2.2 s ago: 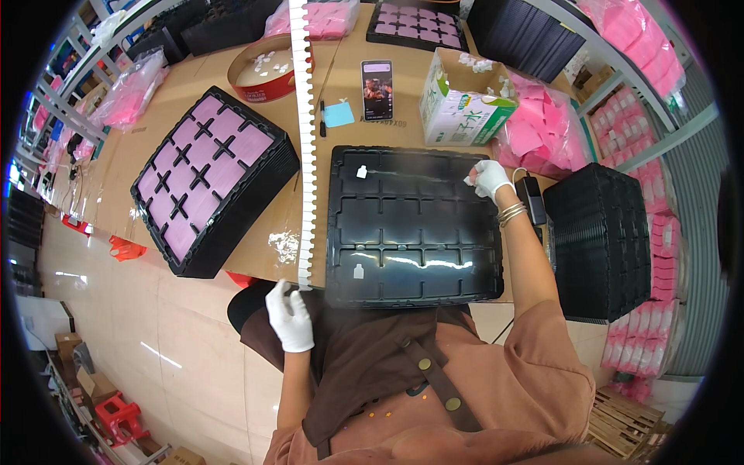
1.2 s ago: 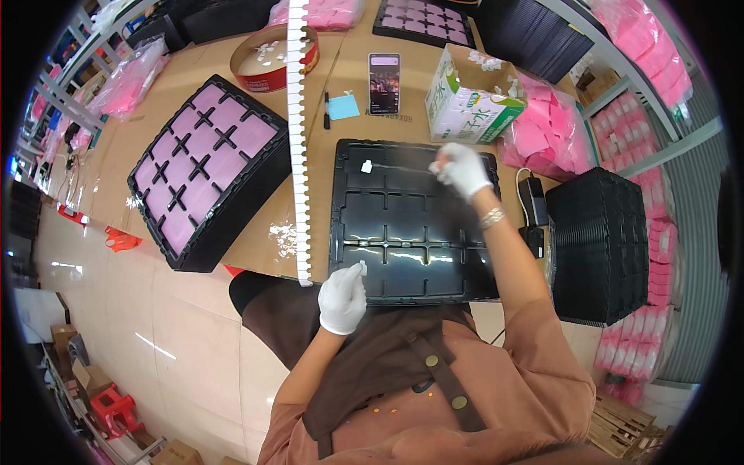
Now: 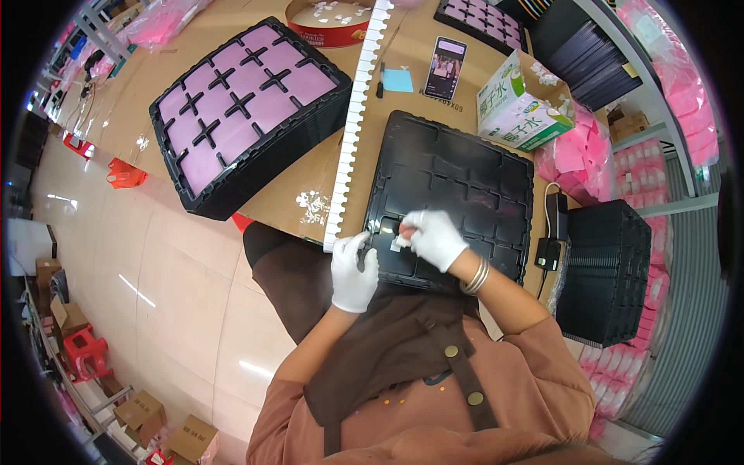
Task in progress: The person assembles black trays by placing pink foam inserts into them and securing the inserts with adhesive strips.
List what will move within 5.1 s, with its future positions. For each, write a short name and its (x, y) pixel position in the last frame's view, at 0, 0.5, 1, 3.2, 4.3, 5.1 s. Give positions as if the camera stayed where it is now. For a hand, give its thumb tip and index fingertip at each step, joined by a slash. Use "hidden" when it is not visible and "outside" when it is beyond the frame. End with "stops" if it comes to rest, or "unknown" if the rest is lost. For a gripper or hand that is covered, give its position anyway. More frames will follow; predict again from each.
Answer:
pink foam insert sheet: hidden hidden hidden (465, 211) (448, 211) (453, 212)
left hand: (371, 252)/(367, 236) (373, 251)/(369, 236) (369, 252)/(366, 238) (409, 153)/(425, 177) (433, 165)/(427, 141) (394, 281)/(414, 251)
right hand: (408, 227)/(407, 228) (405, 241)/(402, 239) (414, 221)/(419, 220) (435, 259)/(431, 255) (535, 202)/(525, 192) (500, 238)/(496, 243)

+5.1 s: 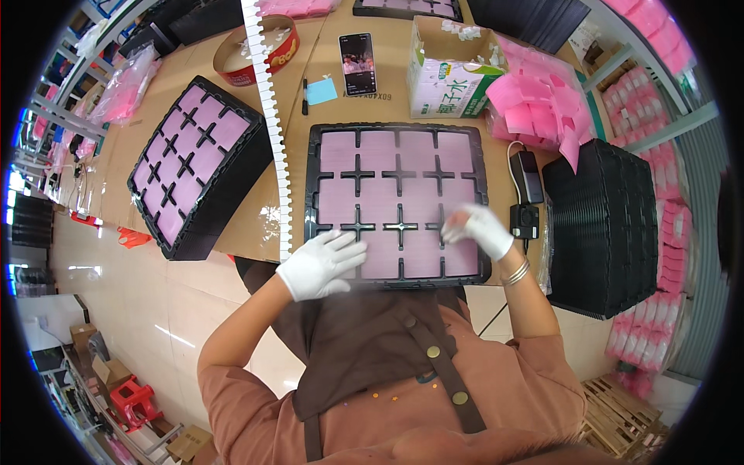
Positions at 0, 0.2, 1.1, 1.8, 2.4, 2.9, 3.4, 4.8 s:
black plastic tray: (399, 203) (396, 205) (266, 183) (190, 159) (182, 163) stops
pink foam insert sheet: (399, 203) (396, 206) (262, 185) (189, 159) (182, 163) stops
long white strip of adhesive tabs: (273, 128) (273, 128) (273, 128) (273, 128) (249, 134) (259, 128) (255, 107) (253, 124)
small white adhesive tab: hidden hidden hidden hidden hidden (308, 202) (337, 154) (337, 154)
left hand: (345, 285)/(358, 253) (330, 286)/(335, 261) (202, 278)/(184, 258) (160, 239)/(149, 240) (274, 219)/(277, 214) (269, 210)/(280, 209) (262, 221)/(271, 221) (275, 235)/(283, 232)
right hand: (454, 219)/(452, 225) (457, 243)/(459, 250) (438, 178)/(429, 162) (277, 155)/(277, 155) (294, 223)/(292, 219) (320, 198)/(318, 194) (352, 101)/(371, 83) (295, 237)/(294, 231)

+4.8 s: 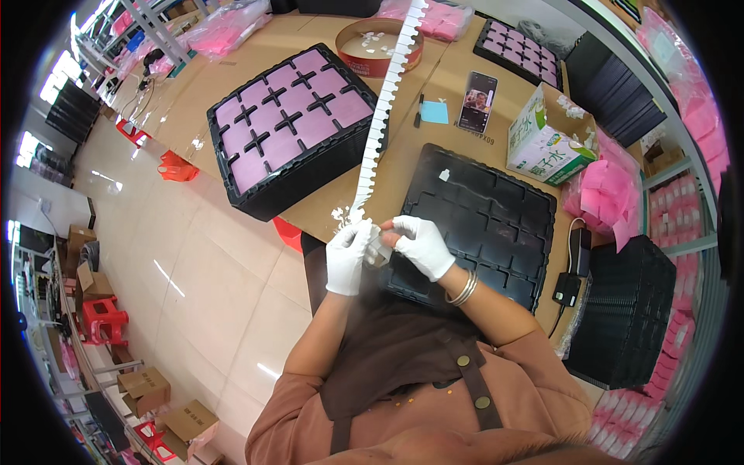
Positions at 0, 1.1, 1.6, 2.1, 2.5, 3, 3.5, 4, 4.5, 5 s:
long white strip of adhesive tabs: (381, 116) (379, 132) (382, 114) (394, 128) (389, 145) (338, 135) (324, 134) (341, 138) (352, 138) (366, 144)
small white adhesive tab: (379, 230) hidden (414, 266) stops
small white adhesive tab: hidden (400, 258) (531, 214) stops
left hand: (365, 227)/(372, 227) (374, 231)/(387, 232) (395, 221)/(400, 223) (410, 235)/(414, 238) (404, 245)/(410, 244) (358, 239)/(364, 240) (337, 242)/(341, 242) (341, 227)/(351, 230) (360, 233)/(369, 232) (372, 233)/(382, 238)
right hand: (386, 236)/(383, 230) (400, 260)/(400, 257) (534, 212)/(535, 210) (420, 258)/(419, 249) (423, 264)/(424, 261) (510, 299)/(509, 297) (514, 293)/(515, 290) (585, 134)/(585, 129) (380, 248)/(381, 249) (407, 262)/(413, 262)

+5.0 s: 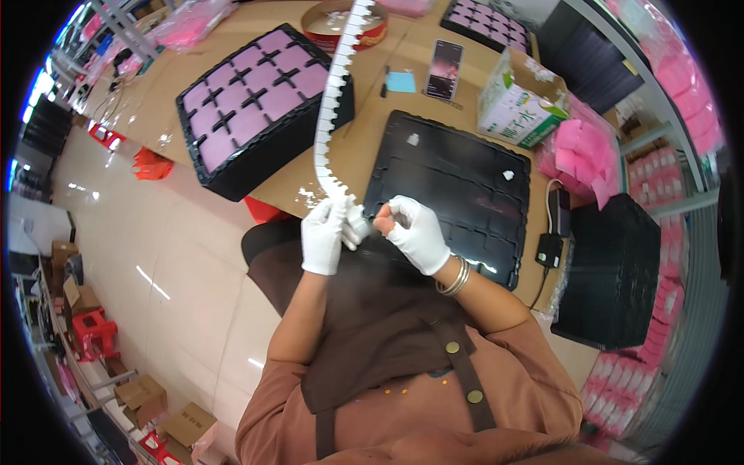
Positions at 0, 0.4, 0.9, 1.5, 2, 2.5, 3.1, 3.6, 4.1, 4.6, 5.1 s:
long white strip of adhesive tabs: (329, 110) (294, 92) (299, 88) (343, 97) (353, 101) stops
small white adhesive tab: (508, 176) (508, 176) (508, 176) (507, 173) (507, 173) (435, 143) (409, 146) (408, 139) (407, 141) (398, 182) (388, 233)
left hand: (340, 197)/(352, 203) (303, 197)/(313, 204) (306, 213)/(312, 218) (313, 225)/(305, 211) (365, 226)/(364, 212) stops
right hand: (379, 224)/(385, 224) (497, 255)/(506, 256) (516, 182)/(510, 180) (507, 179)/(505, 179) (508, 178)/(508, 179) (442, 149)/(442, 148) (419, 143)/(419, 142) (416, 145)/(421, 140) (420, 141)/(422, 142) (421, 137)/(423, 135) (404, 228)/(404, 228)

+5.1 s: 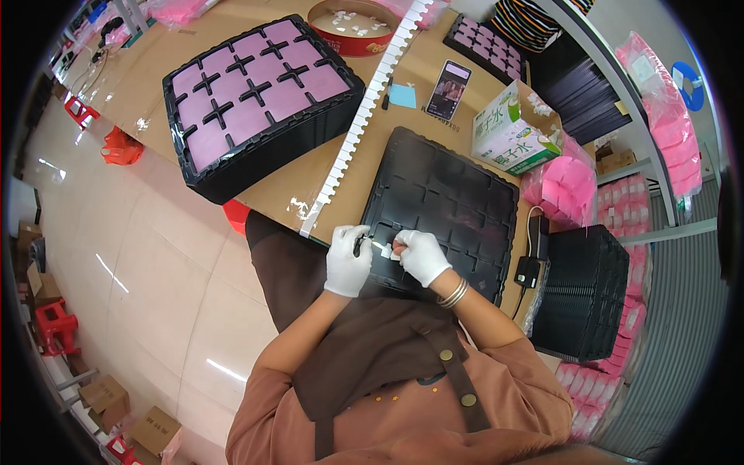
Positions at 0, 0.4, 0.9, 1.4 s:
right hand: (399, 246)/(398, 246) (393, 246)/(392, 243) (394, 238)/(400, 236) (533, 118)/(532, 114)

